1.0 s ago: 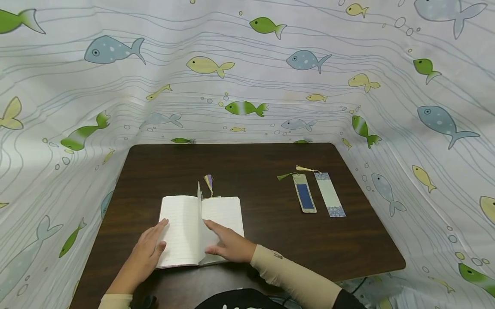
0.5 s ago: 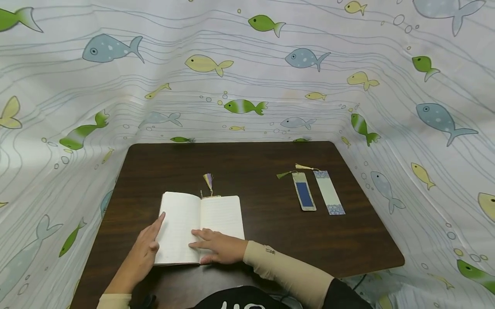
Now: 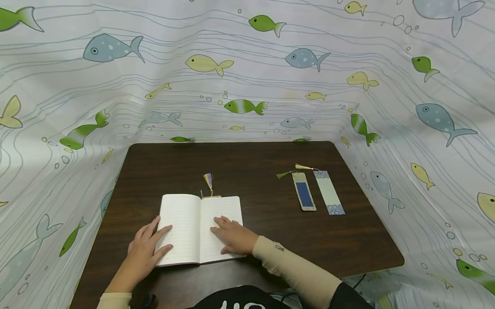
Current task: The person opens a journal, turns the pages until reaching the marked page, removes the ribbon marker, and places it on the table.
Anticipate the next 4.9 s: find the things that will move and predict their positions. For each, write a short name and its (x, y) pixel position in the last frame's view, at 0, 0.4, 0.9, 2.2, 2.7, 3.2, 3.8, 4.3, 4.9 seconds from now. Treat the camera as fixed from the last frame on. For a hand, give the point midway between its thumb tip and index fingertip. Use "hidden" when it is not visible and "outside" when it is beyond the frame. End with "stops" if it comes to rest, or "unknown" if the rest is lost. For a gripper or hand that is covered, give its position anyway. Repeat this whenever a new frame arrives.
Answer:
left hand: (166, 239) (166, 239) (166, 240) (166, 238) (155, 226) (167, 240) stops
right hand: (210, 243) (227, 238) (227, 236) (208, 229) (194, 258) (214, 243) (229, 236) (228, 234) (226, 226)

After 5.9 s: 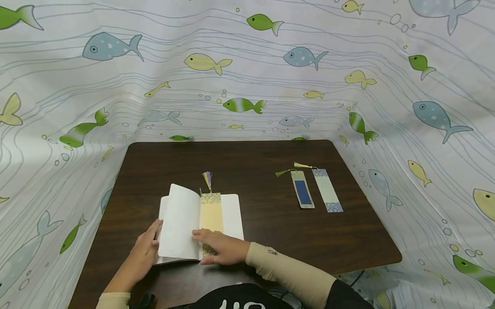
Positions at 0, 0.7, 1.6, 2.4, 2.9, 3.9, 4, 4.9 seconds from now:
yellow bookmark with yellow tassel: (212, 223) (211, 223) (208, 225) (247, 209) (276, 199) stops
left hand: (156, 229) (158, 232) (159, 233) (161, 234) (160, 234) (163, 238) stops
right hand: (190, 252) (193, 243) (203, 227) (243, 208) (273, 199) (224, 241) (225, 241) (218, 223)

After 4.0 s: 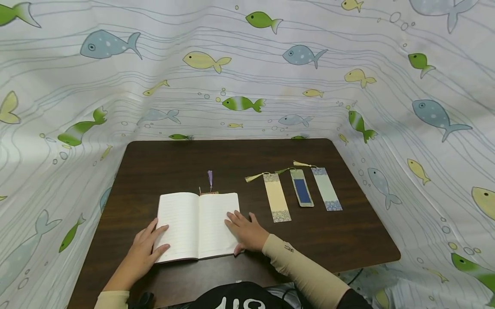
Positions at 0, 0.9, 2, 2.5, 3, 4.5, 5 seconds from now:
left hand: (163, 238) (163, 238) (157, 230) (162, 236) (162, 237) (153, 225) (159, 231)
right hand: (225, 240) (218, 222) (200, 249) (225, 235) (224, 228) (191, 255) (196, 251)

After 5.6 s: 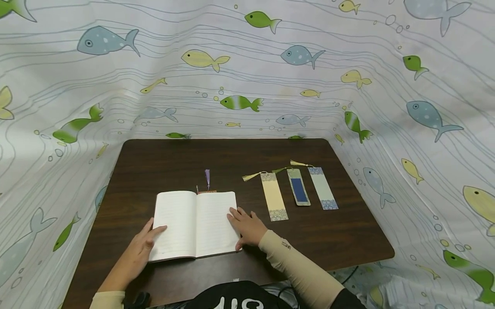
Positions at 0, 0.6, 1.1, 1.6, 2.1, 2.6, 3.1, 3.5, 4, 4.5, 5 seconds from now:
right hand: (226, 234) (224, 224) (213, 219) (183, 243) (187, 254) (215, 238) (222, 236) (223, 230) (221, 220) (202, 213) (183, 252)

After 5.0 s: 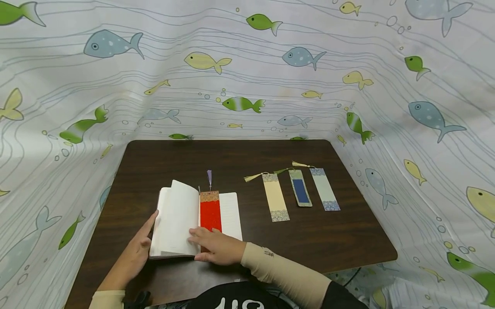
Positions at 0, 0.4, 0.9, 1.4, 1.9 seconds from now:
red bookmark with purple tassel: (210, 221) (211, 222) (236, 210) (252, 207) (252, 207)
left hand: (148, 223) (157, 232) stops
right hand: (185, 251) (194, 246) (227, 228) (246, 224) (246, 223)

